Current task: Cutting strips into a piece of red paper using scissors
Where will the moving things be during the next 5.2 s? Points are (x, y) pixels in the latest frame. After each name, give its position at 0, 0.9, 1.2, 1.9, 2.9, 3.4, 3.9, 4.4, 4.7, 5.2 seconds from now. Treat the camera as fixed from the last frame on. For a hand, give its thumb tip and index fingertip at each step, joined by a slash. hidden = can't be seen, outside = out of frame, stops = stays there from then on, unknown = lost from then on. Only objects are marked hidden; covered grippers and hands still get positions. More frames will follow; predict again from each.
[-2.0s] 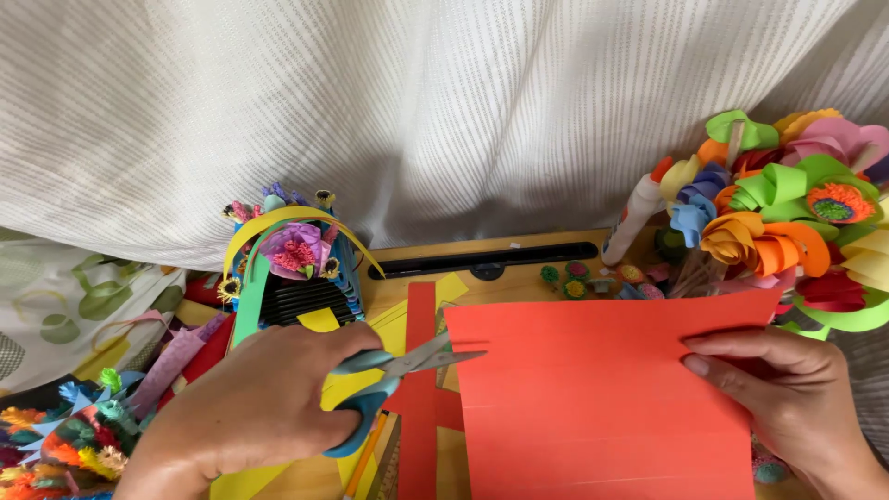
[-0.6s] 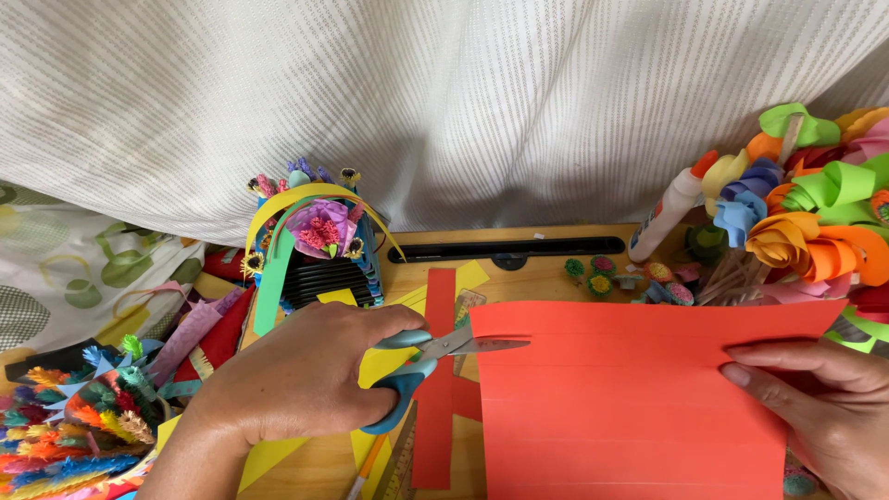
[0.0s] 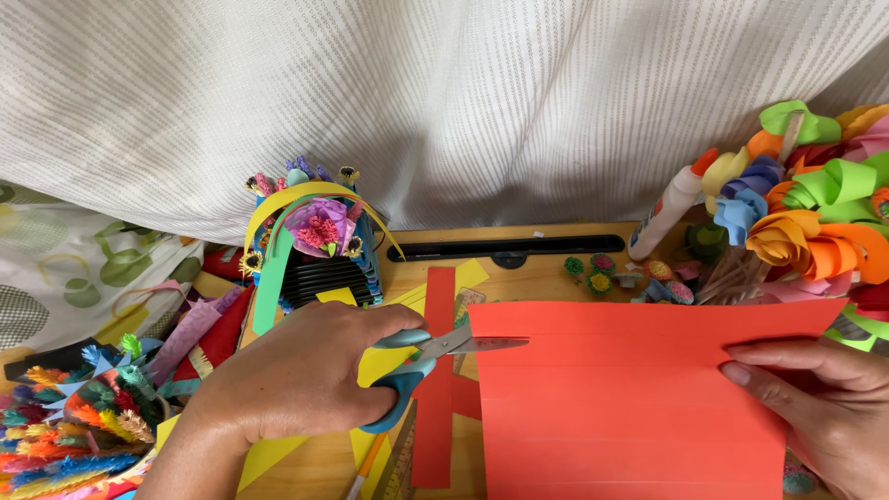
blue-handled scissors: (432, 349) (431, 349) (431, 350) (429, 353) (447, 360) (446, 360) (464, 380) (458, 381) (457, 379) (482, 391)
red paper sheet: (635, 403) (634, 403) (634, 403) (635, 404) (623, 409) (621, 408) (609, 414) (606, 414) (605, 412) (596, 419)
left hand: (385, 396)/(420, 343) (384, 395)/(421, 344) (382, 387)/(420, 345) (373, 378)/(412, 370) (396, 387)/(444, 363) (392, 381)/(445, 366) (418, 397)/(462, 340) (411, 392)/(458, 350) (406, 388)/(429, 383) (434, 409)/(489, 375)
right hand: (733, 372)/(739, 348) (733, 372)/(736, 345) (733, 370)/(736, 347) (734, 371)/(736, 348) (720, 380)/(723, 356) (715, 378)/(718, 354) (701, 387)/(702, 367) (700, 389)/(702, 366) (698, 388)/(699, 364) (679, 393)/(676, 372)

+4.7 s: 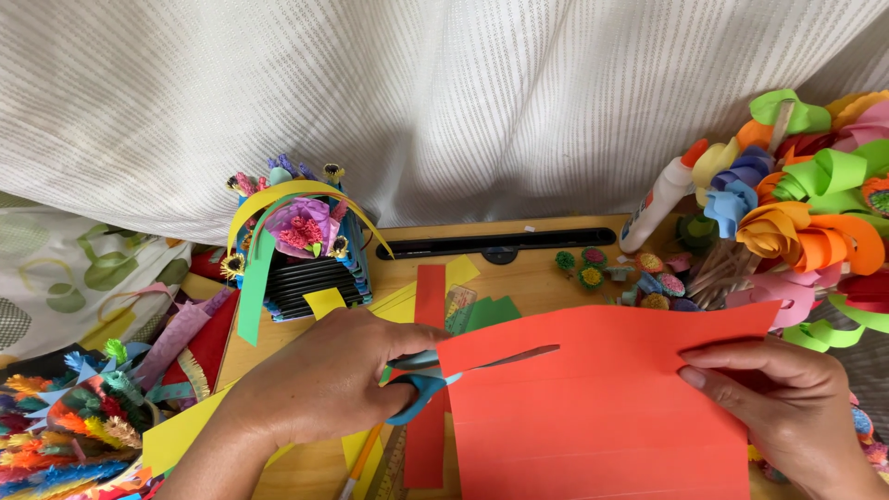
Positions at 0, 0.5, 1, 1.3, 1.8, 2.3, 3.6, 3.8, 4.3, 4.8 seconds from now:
blue-handled scissors: (447, 378) (473, 390) (468, 388) (465, 388) (472, 380) (480, 384) (473, 391) (492, 383) (505, 385) (503, 386)
red paper sheet: (599, 407) (590, 414) (587, 413) (585, 414) (576, 415) (568, 421) (569, 423) (568, 426) (571, 434) (571, 435)
left hand: (396, 388)/(420, 382) (424, 409)/(480, 373) (417, 392)/(483, 372) (413, 390)/(442, 393) (426, 403)/(486, 360) (441, 409)/(484, 347) (417, 399)/(482, 372) (442, 415)/(491, 356) (452, 420)/(505, 359) (439, 417)/(501, 365)
right hand: (691, 380)/(692, 357) (673, 387)/(669, 365) (671, 386)/(668, 364) (670, 388)/(666, 367) (657, 398)/(647, 373) (649, 409)/(636, 384) (644, 410)/(632, 383) (642, 411)/(631, 386) (636, 414)/(626, 391) (636, 414)/(625, 391)

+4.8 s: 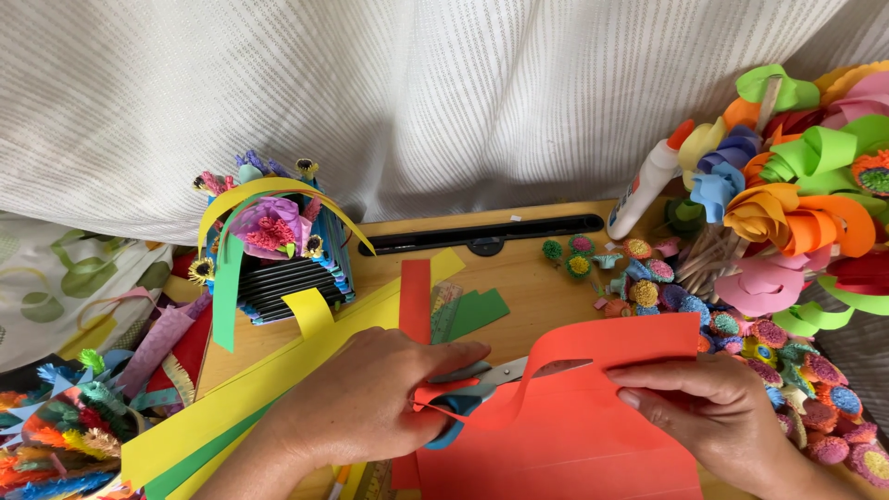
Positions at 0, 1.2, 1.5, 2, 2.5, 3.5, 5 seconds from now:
blue-handled scissors: (490, 379) (505, 385) (504, 385) (520, 391) (519, 394) (528, 402) (524, 410)
red paper sheet: (561, 424) (562, 437) (561, 437) (561, 446) (562, 446) (563, 453) (569, 458)
left hand: (426, 413)/(488, 358) (449, 414)/(501, 362) (452, 417)/(499, 363) (467, 429)/(517, 362) (462, 431)/(513, 366) (475, 446)/(524, 372) (473, 449)/(524, 387)
right hand: (625, 400)/(614, 378) (617, 406)/(602, 385) (615, 407)/(602, 385) (602, 412)/(582, 397) (602, 412)/(584, 395) (587, 418)/(568, 403) (618, 405)/(597, 383)

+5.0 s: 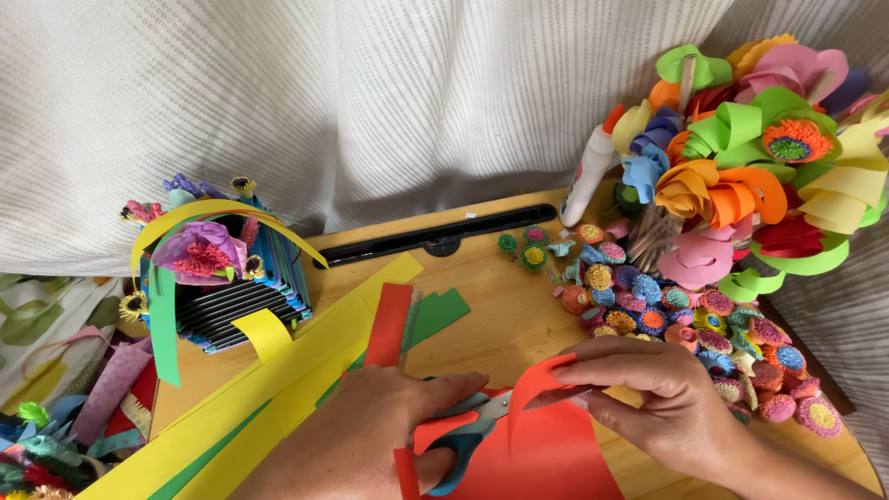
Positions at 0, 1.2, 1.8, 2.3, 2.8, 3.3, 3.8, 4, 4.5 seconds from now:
blue-handled scissors: (489, 410) (414, 368) (396, 305) (438, 342) (375, 276) (318, 327) (320, 354) (328, 360) (331, 364)
red paper sheet: (535, 453) (481, 446) (473, 432) (489, 425) (514, 387) (547, 362) (552, 367) (552, 372) (552, 375)
red paper strip: hidden (468, 398) (447, 350) (313, 388) stops
left hand: (440, 457)/(488, 387) (360, 410)/(378, 378) (382, 348)/(386, 329) (388, 379)/(418, 343) (394, 330)/(380, 281) (274, 398)/(294, 307) (267, 419)/(308, 312) (277, 427)/(318, 320) (275, 428)/(323, 326)
right hand: (579, 394)/(557, 375) (562, 379)/(544, 325) (570, 353)/(564, 316) (594, 346)/(618, 351) (589, 366)/(573, 345) (634, 339)/(625, 314) (641, 339)/(630, 321) (640, 344)/(626, 327) (635, 345)/(625, 326)

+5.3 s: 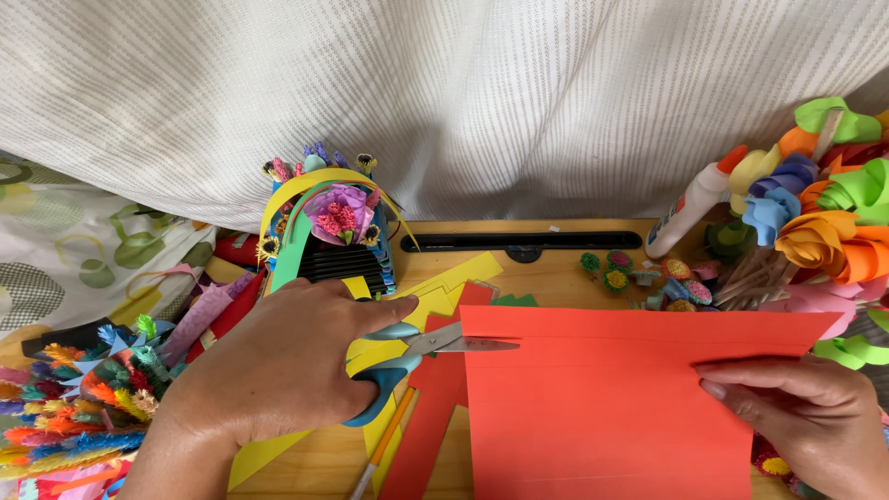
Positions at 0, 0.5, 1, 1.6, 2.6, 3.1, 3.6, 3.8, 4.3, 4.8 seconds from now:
blue-handled scissors: (420, 344) (417, 346) (415, 346) (436, 351) (438, 351) (457, 370) (454, 369) (453, 370) (485, 376) (476, 380)
red paper sheet: (617, 406) (616, 406) (612, 405) (605, 407) (605, 407) (598, 412) (597, 412) stops
left hand: (364, 393)/(415, 308) (364, 381)/(416, 325) (367, 374)/(411, 322) (393, 387)/(441, 317) (388, 374)/(443, 330) (415, 387)/(460, 320) (414, 378)/(460, 326) (410, 376)/(459, 327) (441, 400)/(494, 320) (427, 389)/(465, 375)
right hand: (717, 392)/(705, 371) (717, 392)/(706, 370) (713, 394)/(702, 370) (704, 393)/(690, 371) (703, 395)/(691, 373) (691, 405)/(680, 377) (690, 405)/(678, 377) (688, 402)/(678, 377) (680, 408)/(669, 379) (679, 410)/(669, 375)

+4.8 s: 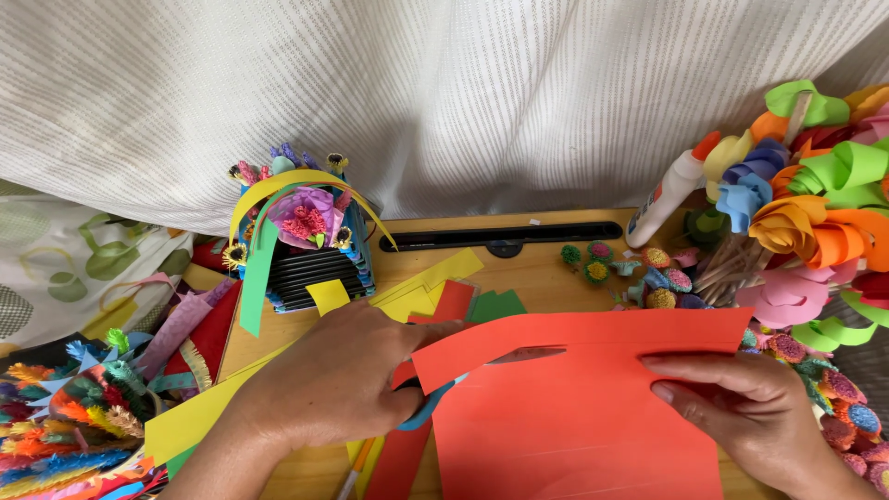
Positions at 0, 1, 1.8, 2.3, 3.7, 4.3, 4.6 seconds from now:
blue-handled scissors: (456, 379) (477, 391) (466, 390) (494, 385) (505, 383) (506, 387) (509, 399)
red paper sheet: (576, 410) (571, 417) (568, 419) (566, 429) (562, 442) stops
left hand: (405, 391)/(444, 375) (448, 405)/(498, 335) (427, 397)/(497, 350) (482, 413)/(501, 345) (488, 401)/(512, 349) (480, 405)/(509, 351) (475, 409)/(515, 361)
right hand: (662, 399)/(651, 364) (647, 406)/(635, 373) (646, 407)/(634, 374) (639, 410)/(622, 380) (626, 415)/(610, 393) (624, 415)/(606, 390) (632, 413)/(614, 393)

